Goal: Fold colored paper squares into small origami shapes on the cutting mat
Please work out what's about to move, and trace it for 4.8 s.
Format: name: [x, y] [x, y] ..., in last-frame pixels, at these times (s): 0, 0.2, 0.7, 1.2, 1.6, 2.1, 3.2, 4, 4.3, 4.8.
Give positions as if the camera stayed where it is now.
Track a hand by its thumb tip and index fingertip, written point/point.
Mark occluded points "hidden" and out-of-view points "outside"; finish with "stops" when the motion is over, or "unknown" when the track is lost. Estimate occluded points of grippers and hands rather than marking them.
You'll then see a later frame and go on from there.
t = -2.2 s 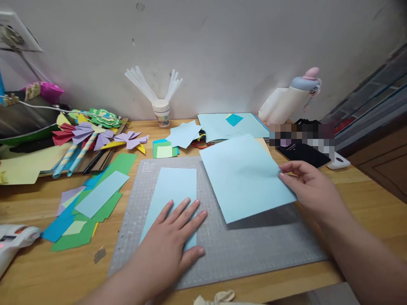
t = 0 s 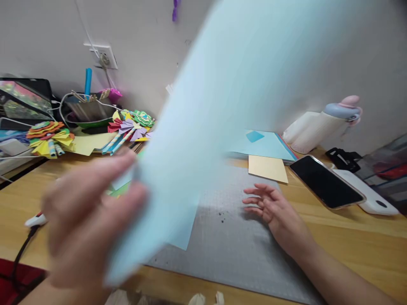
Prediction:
large light blue paper sheet: [213, 114] [207, 178] [210, 197] [217, 190] [215, 191] [212, 199] [203, 193] [202, 195] [205, 192] [205, 192]
left hand: [175, 204]/[170, 183] [213, 220]/[224, 210] [196, 217]/[197, 226] [203, 186]/[195, 190] [205, 189]/[197, 193] [200, 201]/[198, 200] [212, 226]/[241, 221] [219, 232]/[241, 223] [223, 230]/[243, 221] [229, 232]/[241, 220]
right hand: [263, 197]/[259, 186] [247, 255]/[255, 221] [254, 222]/[249, 225] [249, 192]/[240, 182] [245, 211]/[234, 190] [246, 205]/[238, 197] [240, 204]/[236, 200] [242, 199]/[235, 196] [252, 192]/[241, 189] [252, 197]/[238, 191]

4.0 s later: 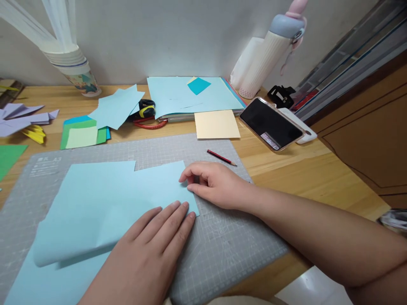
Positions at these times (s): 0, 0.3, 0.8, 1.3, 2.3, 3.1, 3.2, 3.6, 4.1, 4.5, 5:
left hand: [166, 251]/[194, 220] [170, 247]/[195, 217] [180, 241]/[194, 216] [178, 239]/[195, 217] [180, 238]/[195, 216] [184, 237]/[196, 218] [186, 237]/[198, 219] [181, 241]/[199, 224] [185, 239]/[200, 221] [181, 241]/[199, 221] [156, 271]/[170, 245]
right hand: [191, 186]/[181, 185] [200, 174]/[186, 176] [203, 179]/[182, 178] [203, 179]/[183, 178] [202, 180]/[183, 180] [188, 186]/[179, 181] [188, 186]/[179, 181] [188, 186]/[179, 182] [191, 181]/[179, 176] [187, 186]/[177, 175] [188, 188]/[177, 178]

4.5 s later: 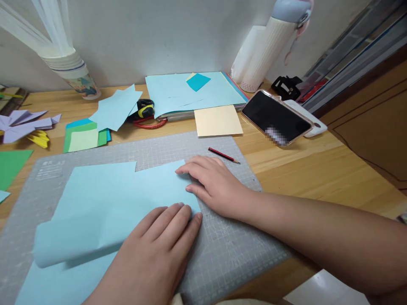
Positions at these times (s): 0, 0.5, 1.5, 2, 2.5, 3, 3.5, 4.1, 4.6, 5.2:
large light blue paper sheet: [124, 210] [129, 209] [133, 215] [137, 215] [118, 217] [115, 229] [127, 221] stops
left hand: [183, 241]/[201, 221] [158, 273]/[172, 245] outside [95, 294]/[127, 261] outside/[106, 275] outside/[106, 275] outside/[107, 275] [76, 296]/[119, 263] outside/[75, 284] [74, 269]/[82, 243]
right hand: [188, 185]/[177, 174] [189, 187]/[178, 178] [189, 189]/[181, 180] [190, 193]/[180, 189] [122, 297]/[127, 269] [165, 261]/[156, 254] [217, 226]/[210, 226] [200, 245]/[186, 236] [202, 242]/[185, 235] [180, 225]/[174, 209]

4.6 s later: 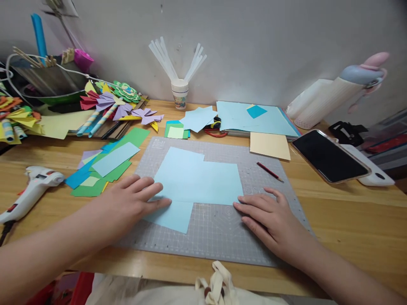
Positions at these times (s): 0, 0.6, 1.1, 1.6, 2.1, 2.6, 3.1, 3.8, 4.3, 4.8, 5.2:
large light blue paper sheet: [200, 182] [200, 182] [210, 175] [199, 155] [213, 191] [214, 197] [212, 183] [215, 184] [214, 185] stops
left hand: [143, 202]/[169, 204] [173, 194]/[174, 185] [194, 200]/[188, 200] [202, 168]/[206, 163] [183, 210]/[201, 199] [187, 221]/[197, 223] [185, 189]/[190, 179] [201, 204]/[212, 203] [202, 206]/[210, 203] [200, 205]/[211, 203] [215, 218]/[223, 208]
right hand: [246, 217]/[234, 207] [232, 199]/[229, 189] [240, 183]/[241, 181] [227, 198]/[208, 184] [254, 204]/[228, 204] [259, 223]/[240, 211] [246, 190]/[259, 202] [227, 223]/[222, 204] [216, 237]/[216, 209] [255, 227]/[248, 210] [261, 227]/[253, 211]

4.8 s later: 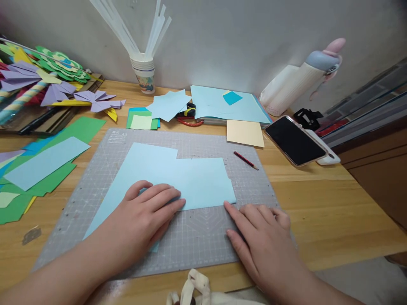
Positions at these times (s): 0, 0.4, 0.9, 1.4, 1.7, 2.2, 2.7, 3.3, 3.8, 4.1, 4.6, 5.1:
large light blue paper sheet: [188, 183] [185, 184] [188, 186] [182, 187] [182, 187] [193, 185] [197, 189] [188, 201] [190, 205] stops
left hand: [171, 211]/[185, 206] [189, 223]/[199, 209] [167, 229]/[164, 222] [133, 232]/[124, 250] [140, 210]/[137, 203] [147, 204]/[148, 219] [130, 162]/[149, 169] [171, 170]/[171, 158] [161, 168]/[171, 154] [163, 169]/[169, 154] [165, 182]/[167, 162] [160, 198]/[167, 176]
right hand: [232, 226]/[225, 207] [238, 224]/[230, 206] [240, 223]/[232, 208] [246, 221]/[236, 210] [239, 205]/[233, 202] [217, 171]/[207, 161] [199, 151]/[195, 151] [212, 155]/[214, 141] [215, 156]/[211, 151] [213, 155]/[216, 152] [218, 173]/[217, 163] [221, 189]/[225, 180]

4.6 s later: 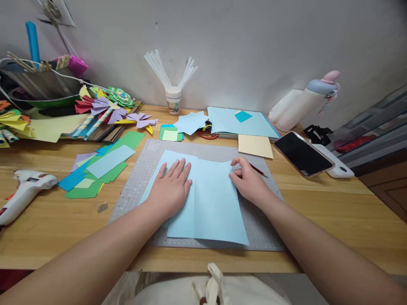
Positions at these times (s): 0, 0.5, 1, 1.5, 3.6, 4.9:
large light blue paper sheet: [209, 199] [210, 199] [217, 200] [219, 200] hidden [218, 169]
long light blue paper strip: hidden hidden [184, 196] [184, 198] hidden [105, 163]
left hand: [189, 180]/[190, 165] [186, 191]/[191, 176] [186, 192]/[190, 176] [184, 208]/[188, 189] unknown
right hand: [232, 176]/[231, 168] [235, 188]/[238, 182] [237, 193]/[242, 187] [240, 215]/[243, 210] unknown

